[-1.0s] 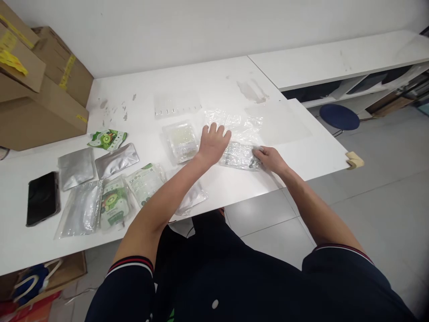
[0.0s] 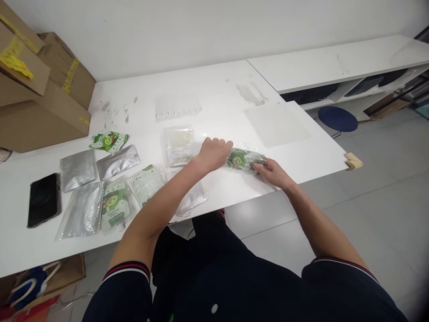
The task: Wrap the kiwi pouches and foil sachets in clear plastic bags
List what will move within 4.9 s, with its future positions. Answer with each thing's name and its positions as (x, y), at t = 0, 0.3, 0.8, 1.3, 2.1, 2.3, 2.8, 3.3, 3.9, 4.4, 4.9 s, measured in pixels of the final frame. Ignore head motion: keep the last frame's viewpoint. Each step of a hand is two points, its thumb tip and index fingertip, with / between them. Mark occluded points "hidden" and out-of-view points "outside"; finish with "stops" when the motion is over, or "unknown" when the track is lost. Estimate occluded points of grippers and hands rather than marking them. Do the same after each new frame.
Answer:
green kiwi pouch: (243, 160) (243, 152) (235, 157) (237, 166) (226, 157) (219, 155) (203, 137) stops
clear plastic bag: (236, 156) (235, 151) (228, 153) (234, 161) (226, 153) (219, 153) (203, 137) stops
clear plastic bag: (276, 124) (276, 124) (276, 124) (276, 124) (276, 124) (276, 124) (276, 124) (276, 126) (233, 139) (237, 152) (235, 152)
silver foil sachet: (119, 163) (119, 163) (119, 163) (119, 163) (119, 163) (119, 163) (119, 163) (119, 163) (119, 163) (121, 156) (232, 163)
left hand: (219, 151)/(227, 151) (219, 161)/(232, 153) (215, 159)/(225, 150) (212, 156)/(225, 147) (227, 149)/(230, 143) (219, 141)/(219, 142) (209, 157)/(204, 145) (212, 173)/(216, 170) (133, 165)/(133, 160) (122, 158)/(121, 155) (234, 169)/(235, 162)
right hand: (253, 164)/(249, 164) (250, 152)/(254, 154) (230, 148)/(235, 143) (236, 149)/(240, 158) (234, 140)/(239, 146) (224, 136)/(227, 138) (211, 121)/(215, 121) (272, 131)/(278, 129) (251, 159)/(245, 156) (250, 181)/(244, 173) (248, 162)/(238, 156)

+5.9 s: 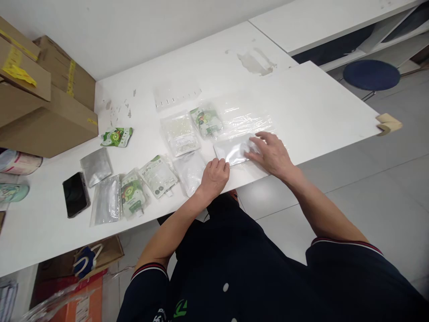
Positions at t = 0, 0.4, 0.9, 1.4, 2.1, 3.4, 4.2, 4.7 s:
clear plastic bag: (243, 130) (243, 138) (237, 135) (243, 135) (236, 144) (250, 142) (236, 149) (245, 129)
silver foil sachet: (236, 149) (241, 163) (238, 148) (238, 148) (231, 147) (248, 153) (235, 149) (243, 128)
left hand: (220, 167)/(228, 167) (229, 168)/(231, 171) (216, 148)/(220, 143) (224, 161)/(229, 155) (215, 142)/(210, 136) (242, 136)/(237, 136) (224, 136)/(221, 137) (211, 134)/(209, 125)
right hand: (247, 156)/(248, 141) (268, 162)/(255, 160) (242, 133)/(242, 134) (262, 155)/(251, 146) (244, 135)/(249, 133) (260, 142)/(265, 128) (245, 132)/(247, 133) (243, 111)/(247, 99)

